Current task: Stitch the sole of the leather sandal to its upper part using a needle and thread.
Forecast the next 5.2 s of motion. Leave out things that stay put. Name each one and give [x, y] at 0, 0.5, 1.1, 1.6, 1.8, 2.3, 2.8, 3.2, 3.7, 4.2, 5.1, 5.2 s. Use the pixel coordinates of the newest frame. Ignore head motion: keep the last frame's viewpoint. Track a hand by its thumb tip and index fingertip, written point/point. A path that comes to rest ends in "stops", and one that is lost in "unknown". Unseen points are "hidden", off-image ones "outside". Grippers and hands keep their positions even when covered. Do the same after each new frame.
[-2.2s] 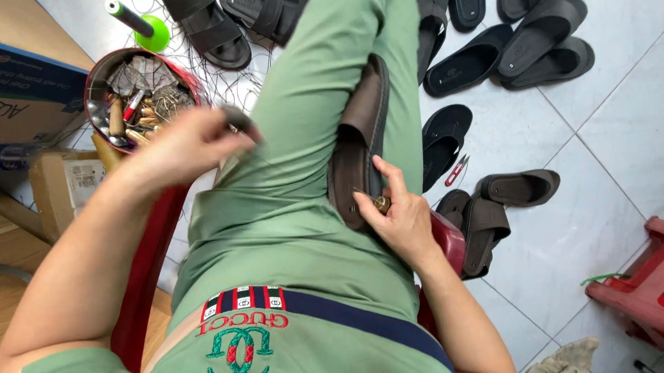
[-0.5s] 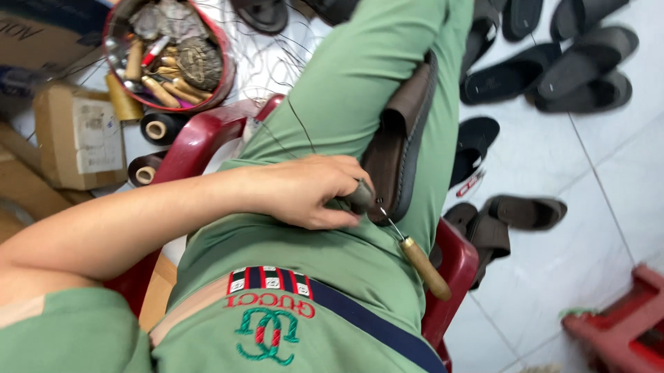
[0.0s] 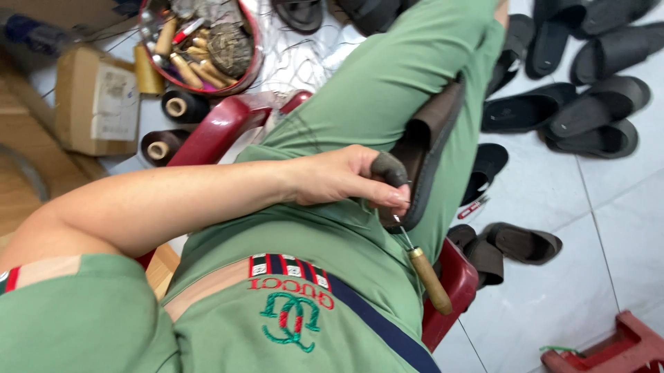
brown leather sandal: [423, 153] [428, 154] [440, 148] [437, 148] [441, 148] [441, 148] [441, 148] [441, 148] [441, 149] [439, 149] [451, 148] [448, 151]
wooden-handled stitching awl: [425, 274] [425, 274] [436, 267] [455, 288] [457, 270] [542, 281] [454, 249] [508, 243] [434, 243] [429, 238] [437, 261] [459, 279]
dark stitching thread: [305, 131] [308, 132] [326, 152] [321, 141] [426, 240] [365, 110] [450, 171] [448, 228] [380, 97] [375, 109] [374, 109] [365, 120]
left hand: [403, 201]/[406, 202] [392, 201]/[396, 204] [410, 222]/[413, 209] [388, 205]/[392, 198] [412, 193]/[410, 175] [392, 203]/[375, 188] [497, 131]/[488, 134] [502, 183]/[488, 99] [404, 228]/[405, 193] [396, 235]/[410, 202] [401, 195]/[402, 196] [403, 212]/[406, 215]

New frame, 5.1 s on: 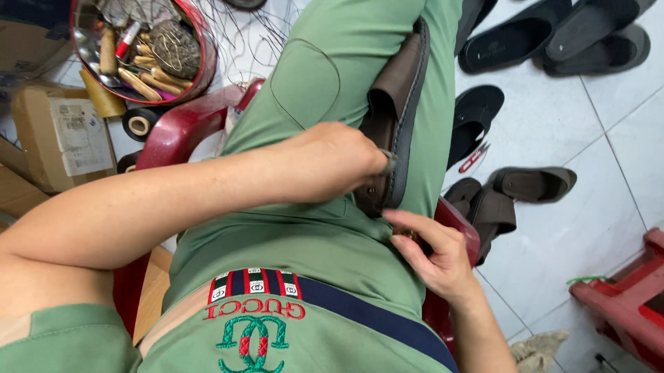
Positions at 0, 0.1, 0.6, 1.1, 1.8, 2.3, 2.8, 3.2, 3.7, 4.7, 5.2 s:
wooden-handled stitching awl: [413, 237] [440, 250] [428, 217] [460, 220] [483, 197] [409, 213] [408, 213] [413, 221] [467, 238] [431, 216] [476, 201]
dark stitching thread: [309, 88] [305, 102] [304, 92] [392, 208] [438, 192] [310, 80] [302, 87] [300, 94] [298, 107] [405, 213] [415, 200]
left hand: [362, 175]/[363, 176] [367, 193]/[371, 196] [358, 174]/[337, 178] [338, 208]/[322, 197] [461, 220]/[429, 171] [370, 210]/[373, 165] [369, 216]/[366, 176] [370, 191]/[377, 182] [374, 199]/[375, 187] [380, 195]/[376, 203] unknown
right hand: [392, 238]/[385, 213] [440, 247]/[425, 251] [390, 195]/[392, 181] [422, 230]/[431, 194] [455, 193]/[458, 188] [419, 231]/[404, 198] [400, 222]/[405, 213] [400, 223]/[402, 194] [464, 241]/[451, 251] [404, 237]/[408, 209] [437, 203]/[436, 202]

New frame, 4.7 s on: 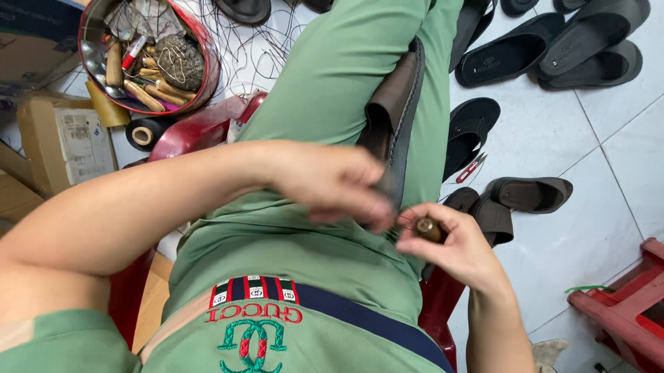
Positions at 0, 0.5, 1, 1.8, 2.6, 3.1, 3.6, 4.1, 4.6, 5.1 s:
brown leather sandal: [392, 126] [392, 126] [392, 126] [385, 113] [403, 82] [404, 68] [399, 67] [399, 67] [399, 67] [393, 104]
wooden-handled stitching awl: [427, 228] [471, 215] [414, 218] [413, 219] [459, 208] [428, 200] [474, 200] [443, 201] [414, 192] [408, 202]
dark stitching thread: [403, 225] [412, 212] [356, 162] [317, 100] [304, 89] [304, 84] [398, 197] [406, 150] [324, 90] [313, 97]
right hand: [401, 248]/[405, 220] [434, 216]/[432, 215] [418, 234]/[401, 203] [402, 224]/[407, 217] [451, 212]/[441, 221] [394, 195]/[392, 191] [443, 207]/[442, 181] [414, 204]/[408, 208] [430, 210]/[412, 180] [426, 223]/[405, 193]

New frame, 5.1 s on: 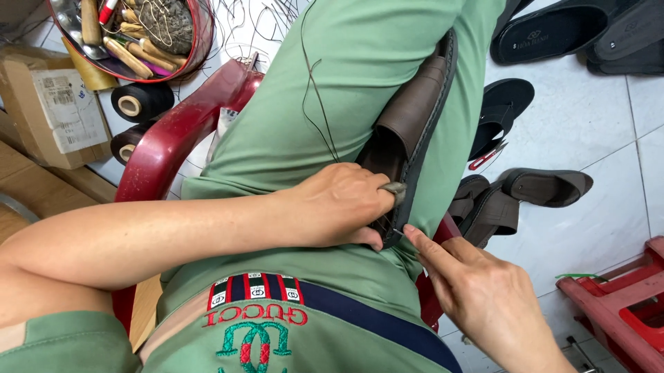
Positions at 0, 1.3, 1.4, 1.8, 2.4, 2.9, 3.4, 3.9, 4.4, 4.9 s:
brown leather sandal: [407, 137] [417, 140] [417, 140] [407, 145] [410, 140] [419, 130] [419, 130] [419, 130] [406, 136] [398, 139]
wooden-handled stitching awl: [410, 239] [462, 265] [449, 253] [448, 255] [447, 258] [451, 242] [511, 224] [417, 237] [409, 232] [429, 245]
dark stitching thread: [315, 104] [309, 95] [316, 106] [313, 118] [347, 116] [415, 235] [430, 228] [354, 65] [349, 85] [343, 84]
left hand: [376, 249]/[371, 207] [348, 170]/[364, 174] [373, 194]/[387, 196] [372, 209]/[357, 212] [388, 225]/[374, 223] [420, 213]/[419, 222] [446, 102]/[416, 48] [383, 200]/[388, 181] [381, 246]/[374, 199] [386, 231]/[385, 230]
right hand: [426, 265]/[408, 230] [432, 280]/[427, 243] [416, 265]/[414, 243] [481, 255]/[475, 246] [418, 256]/[419, 245] [414, 253]/[413, 246] [466, 227]/[465, 224] [431, 255]/[409, 220] [415, 245]/[412, 229] [412, 249]/[413, 220]

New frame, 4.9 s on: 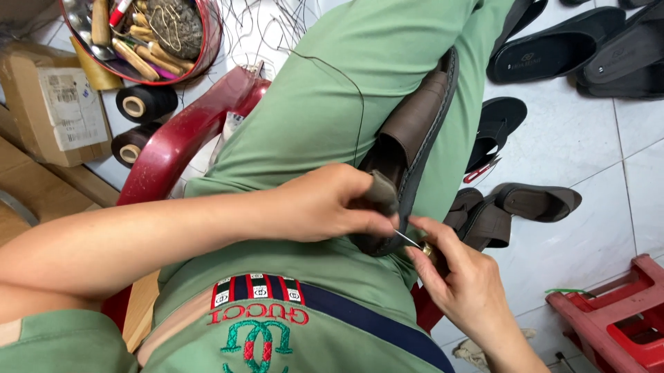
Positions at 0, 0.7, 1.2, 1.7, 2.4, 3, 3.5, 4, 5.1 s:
brown leather sandal: [407, 147] [415, 152] [418, 150] [415, 146] [415, 167] [416, 178] [421, 170] [421, 161] [421, 153]
wooden-handled stitching awl: [428, 252] [453, 271] [426, 250] [442, 250] [428, 223] [407, 236] [430, 247] [414, 256] [419, 259]
dark stitching thread: [355, 93] [355, 97] [331, 86] [409, 254] [366, 208] [318, 233] [312, 211] [325, 140] [389, 245]
left hand: [390, 235]/[389, 234] [381, 206]/[366, 208] [393, 230]/[363, 226] [393, 241]/[379, 251] [367, 195]/[360, 199] [273, 231]/[273, 220] [268, 193]/[253, 177] [263, 54]/[285, 28] [376, 269]/[388, 264]
right hand: [412, 255]/[414, 227] [448, 277]/[436, 261] [398, 244]/[405, 232] [411, 272]/[418, 231] [405, 206]/[461, 164] [392, 222]/[449, 179] [399, 238]/[452, 183] [422, 279]/[414, 246] [405, 260]/[411, 234]

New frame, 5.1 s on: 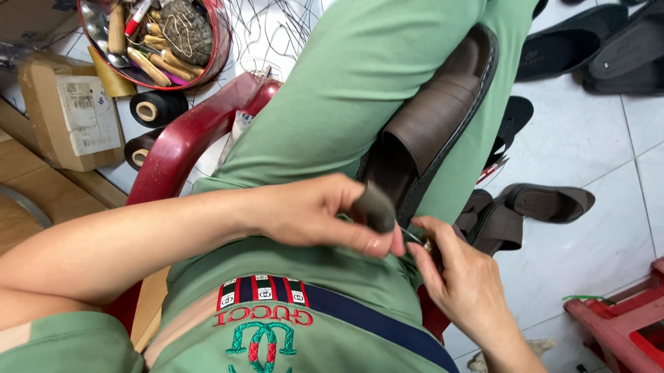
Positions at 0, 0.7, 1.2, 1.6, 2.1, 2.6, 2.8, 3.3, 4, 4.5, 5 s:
wooden-handled stitching awl: [427, 247] [467, 269] [423, 241] [476, 240] [453, 235] [424, 236] [422, 238] [412, 227] [424, 239] [426, 242] [445, 264]
dark stitching thread: [396, 224] [419, 244] [336, 146] [414, 232] [414, 196] [320, 77] [306, 106] [299, 108] [288, 112] [285, 112] [280, 117]
left hand: [383, 247]/[396, 245] [365, 212]/[367, 217] [383, 210]/[358, 218] [331, 223]/[327, 222] [463, 76]/[440, 73] [382, 139]/[373, 138] [383, 246]/[380, 208] [387, 240]/[386, 194] [388, 222]/[383, 211] [379, 197]/[368, 202] [375, 193]/[365, 196]
right hand: [413, 249]/[419, 222] [464, 266]/[450, 263] [396, 233]/[400, 218] [436, 257]/[450, 223] [420, 233]/[416, 229] [430, 255]/[417, 223] [430, 254]/[415, 221] [416, 242]/[412, 223] [414, 242]/[417, 216] [410, 248]/[410, 216] [437, 267]/[428, 237]

